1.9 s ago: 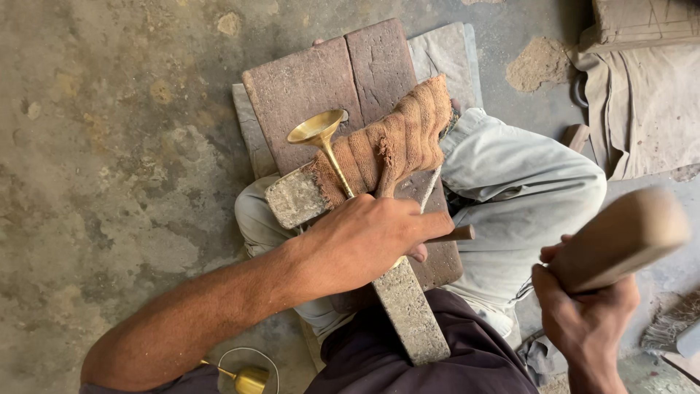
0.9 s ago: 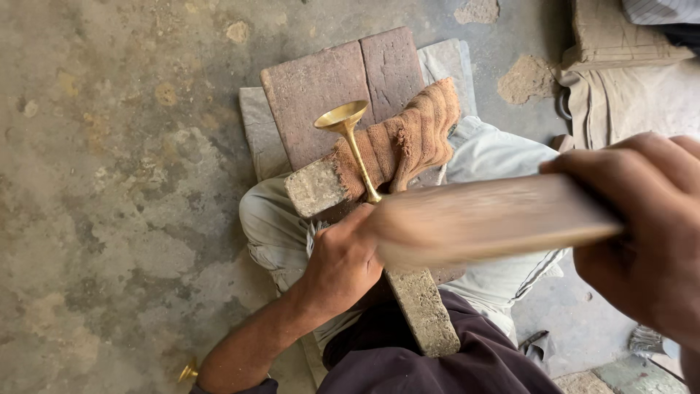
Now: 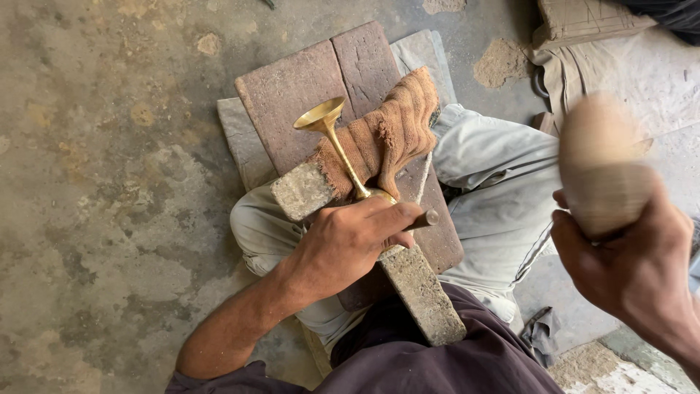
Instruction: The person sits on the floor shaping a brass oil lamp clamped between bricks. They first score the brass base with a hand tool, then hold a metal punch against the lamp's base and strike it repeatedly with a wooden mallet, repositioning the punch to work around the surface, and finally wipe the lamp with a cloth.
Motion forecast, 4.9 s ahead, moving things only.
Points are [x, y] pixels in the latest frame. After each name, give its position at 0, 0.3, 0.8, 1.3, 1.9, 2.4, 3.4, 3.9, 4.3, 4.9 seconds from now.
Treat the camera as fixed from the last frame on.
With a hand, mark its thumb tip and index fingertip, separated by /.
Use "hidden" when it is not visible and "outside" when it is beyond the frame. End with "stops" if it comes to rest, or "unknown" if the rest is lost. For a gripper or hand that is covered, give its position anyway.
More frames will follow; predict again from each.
wooden mallet: [604, 170] [522, 215] [610, 205] [553, 232] [374, 202] [421, 157] [576, 144] [546, 168] [574, 163] [572, 174]
metal punch: [422, 220] [418, 227] [420, 234] [412, 248] [357, 270] [345, 260] [451, 195] [448, 205] [444, 213] [438, 223]
left hand: [404, 234]/[420, 209] [408, 241]/[421, 214] [407, 242]/[418, 223] [396, 250]/[408, 237] [376, 267]/[362, 253] [364, 262]/[353, 254] [431, 220]/[440, 193] [421, 221]/[440, 193] [417, 226]/[439, 199] [405, 230]/[435, 210]
right hand: [561, 207]/[589, 172] [565, 199]/[568, 180] [549, 208]/[554, 186] [551, 208]/[571, 191] [386, 239]/[409, 190] [423, 204]/[416, 165] [538, 174]/[544, 154] [534, 179]/[541, 153] [532, 185]/[539, 155] [536, 190]/[540, 168]

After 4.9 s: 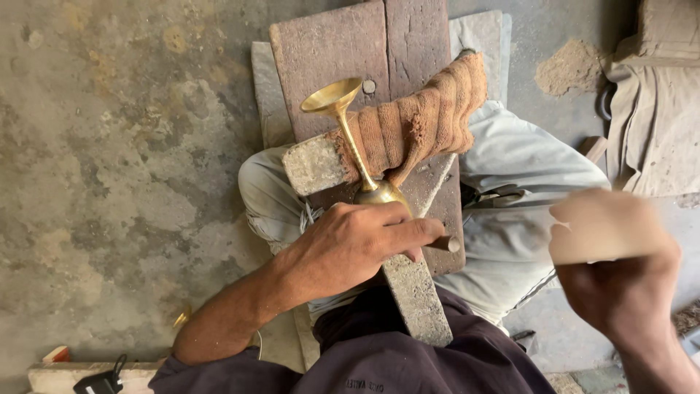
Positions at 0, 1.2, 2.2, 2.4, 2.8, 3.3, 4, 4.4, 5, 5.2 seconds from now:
wooden mallet: [607, 228] [421, 230] [500, 61] outside [389, 91] [383, 117] [362, 111] [351, 149] [331, 159] [332, 182]
metal punch: [442, 242] [327, 216] [324, 190] [332, 176] [341, 179] [337, 178] [333, 188] [346, 200] [343, 201] [340, 209]
left hand: [405, 238]/[442, 229] [357, 225]/[351, 219] [347, 202]/[332, 177] [357, 193]/[347, 178] [369, 198]/[354, 184] [366, 194]/[350, 179] [364, 201]/[351, 195] [367, 206]/[355, 198] [369, 214]/[360, 207] [366, 220]/[359, 209]
right hand: [560, 232]/[573, 211] [451, 247]/[456, 203] [522, 158]/[547, 75] [539, 107]/outside [502, 73]/[430, 24] [473, 59]/[415, 30] [489, 70]/[422, 19] [473, 107]/[407, 60] [452, 131]/[389, 106] [446, 145]/[387, 110]

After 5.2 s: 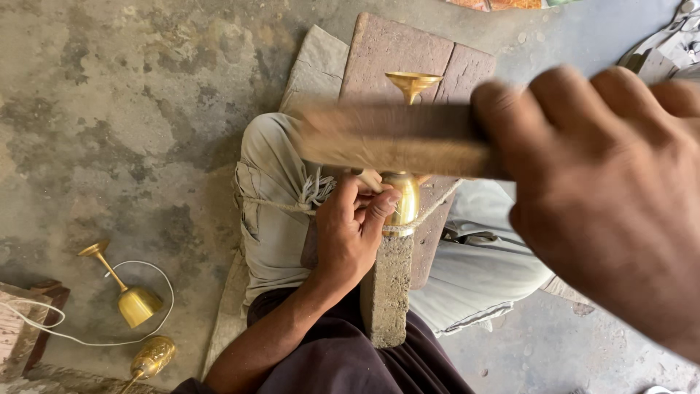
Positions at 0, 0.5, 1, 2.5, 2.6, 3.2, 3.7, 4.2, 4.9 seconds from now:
wooden mallet: [410, 139] [389, 179] [423, 180] [378, 44] [337, 41] [401, 67] [477, 162] [408, 143] [369, 157]
metal punch: [371, 181] hidden hidden [369, 221] [366, 219] [368, 183] [394, 194] [372, 194] hidden
goblet-shaped brass lamp: [401, 186] [401, 186] [401, 186] [397, 170] [398, 169] [419, 167] stops
left hand: [392, 196]/[385, 188] [395, 204]/[381, 198] [388, 212]/[384, 212] [377, 234]/[367, 221] [373, 234]/[365, 221] [389, 202]/[383, 172] [401, 210]/[399, 185] [390, 201]/[385, 194] [385, 217]/[385, 213]
right hand: [519, 140]/[492, 97] [504, 147]/[485, 108] [512, 163]/[487, 124] [394, 91]/[417, 44] [410, 76]/[416, 38] [467, 117]/[485, 69] [550, 165]/[548, 107] [492, 123]/[470, 84] [476, 168]/[483, 129]

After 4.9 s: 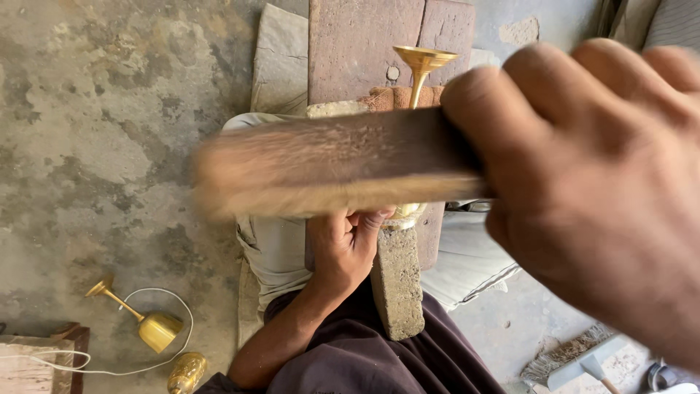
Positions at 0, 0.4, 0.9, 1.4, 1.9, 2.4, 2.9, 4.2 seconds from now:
wooden mallet: [350, 164] [369, 172] [390, 209] [434, 208] [441, 215] [441, 276] [473, 262] [430, 167]
left hand: [383, 209]/[382, 205] [384, 212]/[382, 215] [381, 218]/[368, 222] [378, 219]/[362, 217] [378, 227]/[375, 223] [403, 228]/[393, 221] [413, 231]/[413, 223] [392, 239]/[376, 219]
right hand: [473, 155]/[475, 109] [487, 163]/[510, 117] [507, 176]/[517, 128] [513, 185]/[535, 153] [545, 185]/[553, 148] [554, 204]/[560, 157] [560, 214]/[567, 178] [434, 231]/[428, 184]

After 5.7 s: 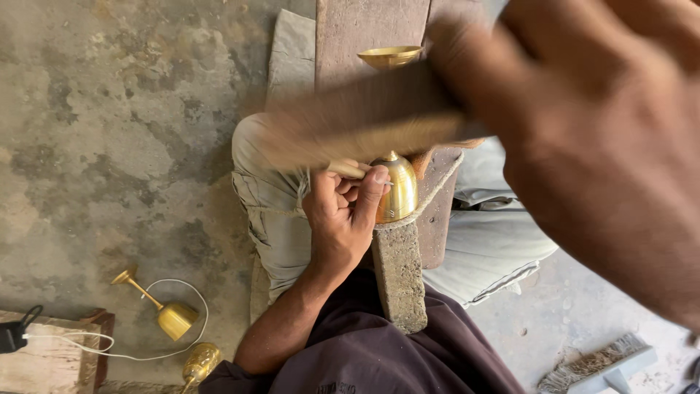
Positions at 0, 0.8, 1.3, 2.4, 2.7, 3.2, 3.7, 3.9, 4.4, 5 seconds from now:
wooden mallet: [372, 115] [424, 55] [517, 49] [608, 177] [626, 182] [621, 170] [635, 151] [644, 168] [519, 206] [610, 188]
metal punch: [352, 170] [372, 152] [397, 168] [426, 140] [455, 156] [446, 165] [423, 161] [412, 171] [398, 177] [372, 194]
left hand: [381, 175]/[363, 169] [397, 170]/[382, 165] [416, 186]/[402, 167] [424, 170]/[425, 141] [441, 177]/[465, 143] [422, 170]/[448, 151] [410, 185]/[426, 147] [400, 191]/[414, 155] [396, 196]/[406, 160] [378, 200]/[381, 178]
right hand: [503, 99]/[477, 38] [555, 56]/[534, 6] [581, 94]/[542, 40] [599, 254]/[616, 242] [593, 251]/[602, 247] [573, 212]/[589, 194] [588, 219]/[606, 183] [586, 213]/[603, 185] [599, 247]/[597, 178] [583, 251]/[621, 185]

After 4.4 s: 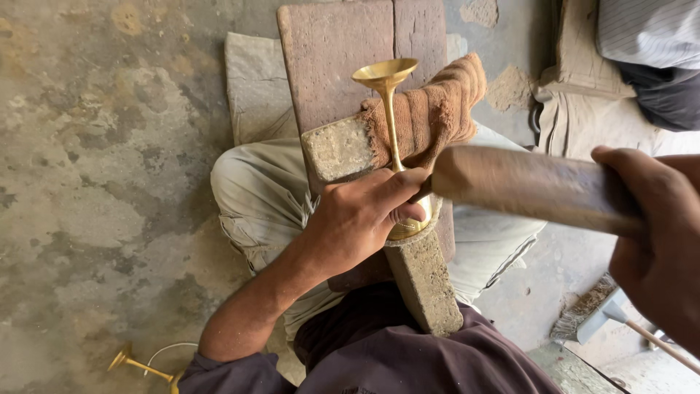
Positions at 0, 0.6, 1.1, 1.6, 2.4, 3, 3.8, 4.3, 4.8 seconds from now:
wooden mallet: [541, 192] [628, 160] [637, 136] [544, 141] [540, 189] [590, 148] [566, 159] [368, 162] [410, 90]
metal punch: [422, 190] [399, 212] [461, 160] [444, 166] [428, 193] [427, 195] [358, 192] [369, 203] [380, 183]
left hand: [420, 208]/[430, 173] [403, 216]/[407, 195] [457, 188]/[460, 150] [433, 184]/[442, 159] [428, 211]/[436, 180] [416, 212]/[427, 182] [389, 195]/[372, 188] [397, 199]/[376, 192] [415, 192]/[396, 187]
right hand: [627, 215]/[616, 154] [614, 223]/[638, 156] [615, 202]/[631, 178] [584, 152]/[600, 107] [610, 204]/[612, 151] [622, 211]/[607, 156] [637, 187]/[651, 112] [545, 119]/[512, 45] [531, 79]/[519, 43]

